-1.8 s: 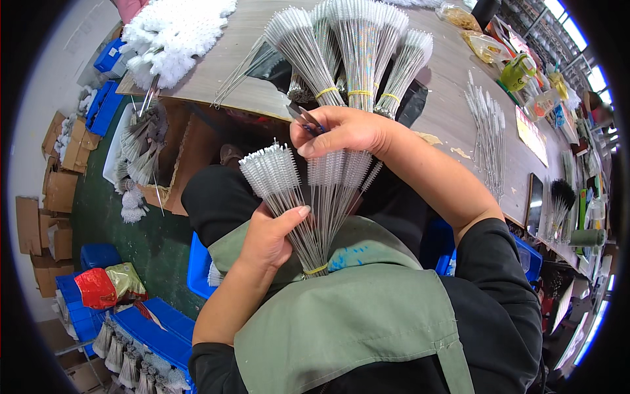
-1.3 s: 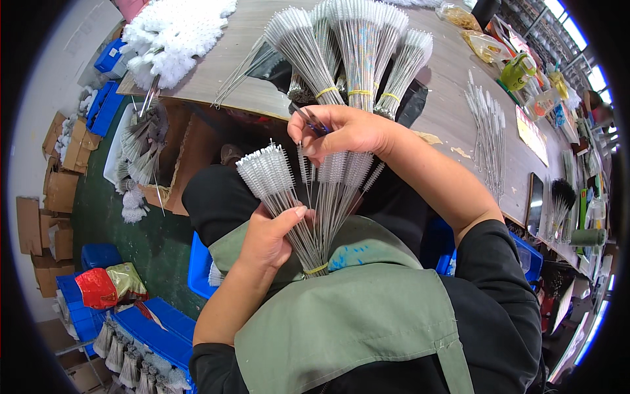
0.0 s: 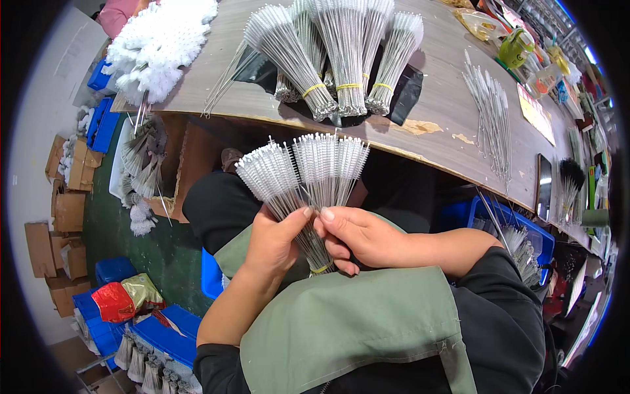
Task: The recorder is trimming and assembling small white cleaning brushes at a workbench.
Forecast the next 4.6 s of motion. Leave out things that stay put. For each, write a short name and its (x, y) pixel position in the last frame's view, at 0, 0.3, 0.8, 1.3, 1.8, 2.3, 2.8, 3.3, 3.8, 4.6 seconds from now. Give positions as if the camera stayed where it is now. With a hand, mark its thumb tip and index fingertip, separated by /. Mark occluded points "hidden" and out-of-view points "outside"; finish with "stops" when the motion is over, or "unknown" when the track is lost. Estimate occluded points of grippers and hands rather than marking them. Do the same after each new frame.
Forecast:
bundle of small white wire brushes: (307, 192) (307, 192) (307, 193) (305, 191) (305, 191) (303, 201) (300, 201) stops
blue-handled thread snips: (317, 213) (314, 210) (312, 208) (311, 209) (287, 165) (262, 119) (260, 125) (261, 127) (261, 128) (268, 136)
left hand: (307, 212)/(307, 200) (304, 209)/(305, 200) (303, 211)/(303, 198) (302, 209)/(302, 195) (304, 207)/(303, 193) (296, 207)/(297, 198) (293, 208)/(292, 196) (295, 212)/(295, 196) (293, 210)/(294, 201) (297, 211)/(296, 192)
right hand: (324, 214)/(321, 243) (324, 213)/(324, 245) (321, 213)/(322, 242) (317, 214)/(319, 241) (323, 204)/(324, 230) (255, 151)/(271, 142) (268, 169)/(272, 148) (268, 164)/(274, 154) stops

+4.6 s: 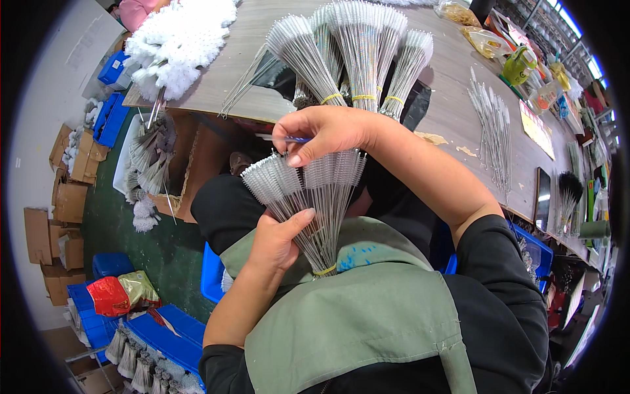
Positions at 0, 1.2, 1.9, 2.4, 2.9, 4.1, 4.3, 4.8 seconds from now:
bundle of small white wire brushes: (310, 202) (314, 203) (313, 204) (314, 205) (314, 206) (324, 197) (321, 195) (322, 192)
blue-handled thread snips: (287, 139) (289, 142) (289, 134) (310, 134) (313, 132) (344, 84) (371, 202) (346, 216)
left hand: (309, 212)/(309, 194) (309, 214)/(306, 194) (309, 218)/(308, 196) (319, 211)/(318, 188) (319, 213)/(316, 191) (324, 213)/(325, 200) stops
right hand: (287, 164)/(292, 154) (289, 164)/(291, 161) (294, 169)/(293, 157) (312, 171)/(309, 155) (316, 166)/(314, 151) (344, 93)/(327, 96) (362, 177)/(341, 208) (350, 202)/(345, 238)

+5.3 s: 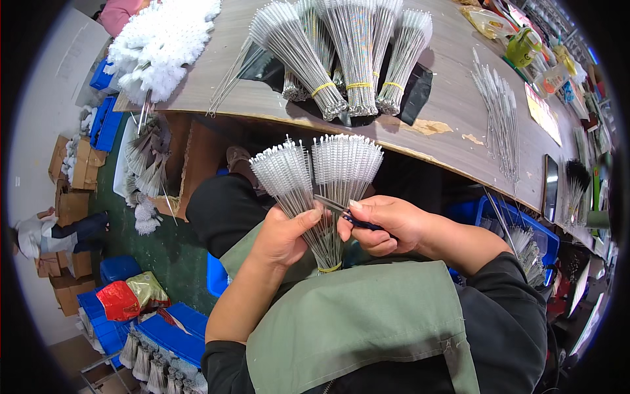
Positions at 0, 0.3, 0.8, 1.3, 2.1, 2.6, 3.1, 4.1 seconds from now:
bundle of small white wire brushes: (319, 190) (320, 190) (318, 191) (307, 200) (313, 203) (319, 201) stops
blue-handled thread snips: (348, 215) (348, 214) (362, 185) (273, 116) (290, 123) (297, 120) (298, 119) (295, 126)
left hand: (318, 212)/(320, 201) (318, 210)/(321, 200) (321, 206)/(321, 196) (308, 210)/(317, 201) (318, 211)/(314, 195) (322, 212)/(314, 181) (315, 217)/(315, 189) (321, 217)/(322, 190)
right hand: (351, 202)/(347, 238) (349, 201)/(345, 237) (366, 158)/(346, 198) (274, 159)/(287, 141) (291, 162)/(297, 145) (306, 161)/(308, 144) (305, 162)/(306, 145) (303, 167)/(310, 152)

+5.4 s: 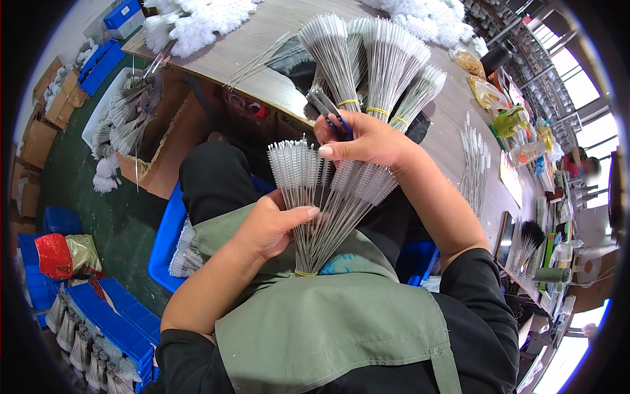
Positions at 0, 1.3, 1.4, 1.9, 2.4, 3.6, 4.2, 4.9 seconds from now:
blue-handled thread snips: (331, 116) (326, 117) (326, 122) (331, 125) (332, 134) (322, 114) (321, 119) (324, 123)
right hand: (321, 157)/(325, 146) (326, 160)/(325, 149) (323, 157)/(325, 147) (329, 161)/(325, 147) (329, 162)/(322, 148) (310, 151)/(323, 140) (313, 155)/(316, 144) (315, 161)/(319, 149)

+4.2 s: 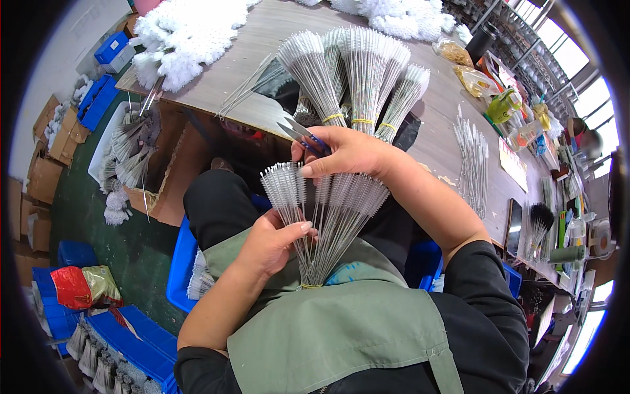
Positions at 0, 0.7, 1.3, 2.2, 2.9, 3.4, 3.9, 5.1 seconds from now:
blue-handled thread snips: (306, 139) (309, 142) (312, 137) (314, 134) (320, 130) (315, 136) (311, 141) (321, 239)
right hand: (302, 174)/(305, 163) (305, 179)/(309, 167) (308, 178)/(310, 166) (309, 173)/(308, 163) (307, 165)/(313, 160) (311, 179)/(308, 166) (311, 176)/(306, 168) (330, 238)/(317, 257)

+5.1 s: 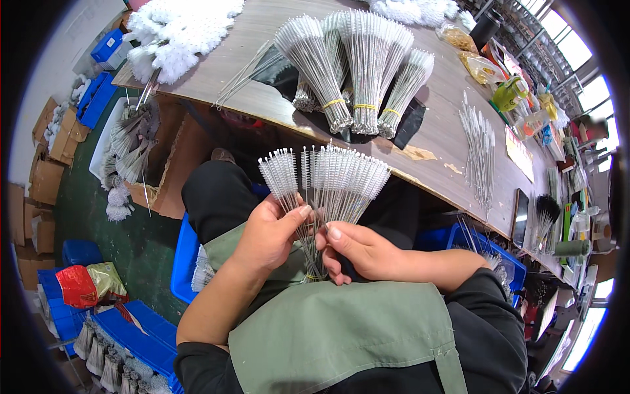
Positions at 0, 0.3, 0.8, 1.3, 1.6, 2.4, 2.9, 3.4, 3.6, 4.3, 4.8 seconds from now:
blue-handled thread snips: (323, 231) (321, 226) (320, 224) hidden hidden (293, 132) (296, 129) (292, 120) (296, 126) (289, 136) (291, 136)
right hand: (332, 230)/(319, 250) (328, 224)/(315, 247) (325, 222)/(314, 246) (323, 220)/(318, 241) (306, 124)/(304, 114) (290, 167)/(296, 156) (289, 171)/(297, 157) (292, 164)/(293, 150) (298, 160)/(294, 148) (287, 169)/(290, 158) (289, 170)/(294, 159)

